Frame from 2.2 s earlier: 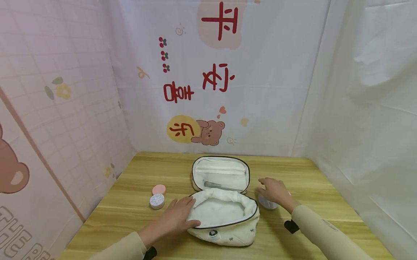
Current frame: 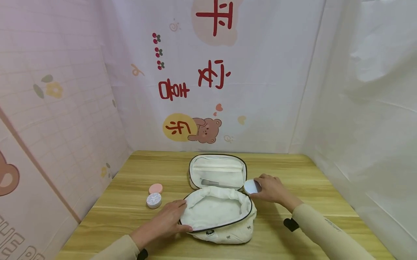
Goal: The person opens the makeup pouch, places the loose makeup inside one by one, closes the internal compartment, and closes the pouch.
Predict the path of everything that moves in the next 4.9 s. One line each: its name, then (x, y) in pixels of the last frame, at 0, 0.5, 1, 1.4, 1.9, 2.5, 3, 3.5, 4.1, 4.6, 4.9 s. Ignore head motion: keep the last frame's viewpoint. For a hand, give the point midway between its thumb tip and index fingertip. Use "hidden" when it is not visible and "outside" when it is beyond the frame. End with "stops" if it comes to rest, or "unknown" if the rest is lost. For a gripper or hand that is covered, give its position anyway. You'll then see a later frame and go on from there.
light blue round compact: (253, 187) (240, 188) (222, 202) (218, 206) stops
right hand: (253, 190) (240, 190) (222, 205) (217, 209) (217, 209) (217, 204) (237, 188) (269, 180) (282, 190) (281, 197) (277, 192)

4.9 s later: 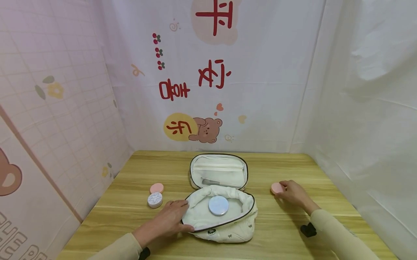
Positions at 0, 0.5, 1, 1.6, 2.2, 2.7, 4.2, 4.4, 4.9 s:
pink round compact: (278, 188) (261, 183) (244, 189) (232, 202) (237, 207) stops
right hand: (278, 191) (261, 186) (244, 192) (232, 205) (237, 210) (239, 207) (245, 215) stops

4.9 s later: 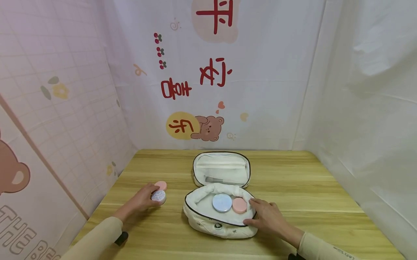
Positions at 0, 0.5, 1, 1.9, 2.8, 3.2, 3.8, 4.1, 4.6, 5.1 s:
lavender patterned round jar: (158, 196) (161, 193) (180, 190) (205, 199) (204, 202) stops
left hand: (160, 197) (164, 194) (183, 192) (207, 201) (207, 205) (204, 196) (168, 179) (160, 182) (162, 188) (167, 185)

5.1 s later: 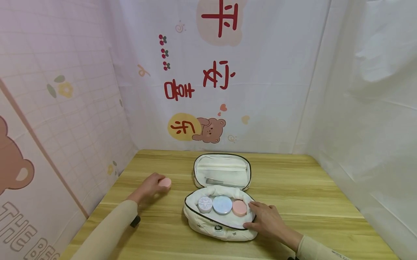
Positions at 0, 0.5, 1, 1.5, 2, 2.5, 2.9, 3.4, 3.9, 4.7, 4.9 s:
pink round powder puff: (165, 183) (184, 181) (208, 192) (215, 208) (215, 218) stops
left hand: (167, 185) (187, 184) (211, 195) (219, 212) (217, 221) (218, 223) (218, 222) (215, 211) (204, 186) (191, 168) (195, 169)
right hand: (247, 217) (247, 217) (247, 217) (247, 217) (246, 217) (246, 217) (247, 217) (246, 215) (248, 199) (249, 173) (248, 172)

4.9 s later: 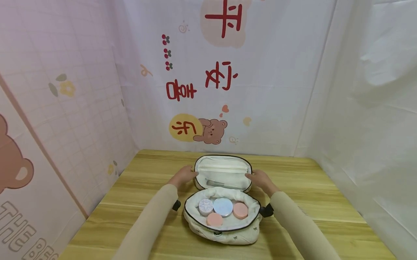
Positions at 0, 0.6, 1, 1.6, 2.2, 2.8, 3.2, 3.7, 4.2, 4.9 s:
left hand: (196, 170) (199, 169) (197, 166) (201, 162) (241, 170) (248, 176) (250, 174) (250, 176) (250, 176) (238, 172)
right hand: (250, 174) (251, 167) (251, 164) (251, 167) stops

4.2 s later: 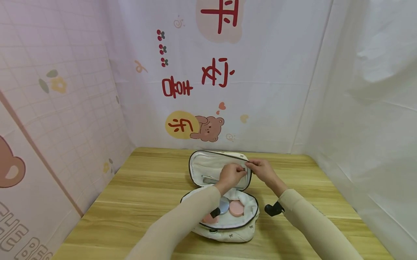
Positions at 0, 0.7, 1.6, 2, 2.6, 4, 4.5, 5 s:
left hand: (247, 173) (235, 170) (201, 165) (190, 163) (193, 163) (181, 206) (184, 222) (185, 209)
right hand: (246, 164) (247, 165) (251, 162) (251, 161) (249, 165) (251, 207) (250, 226) (247, 210)

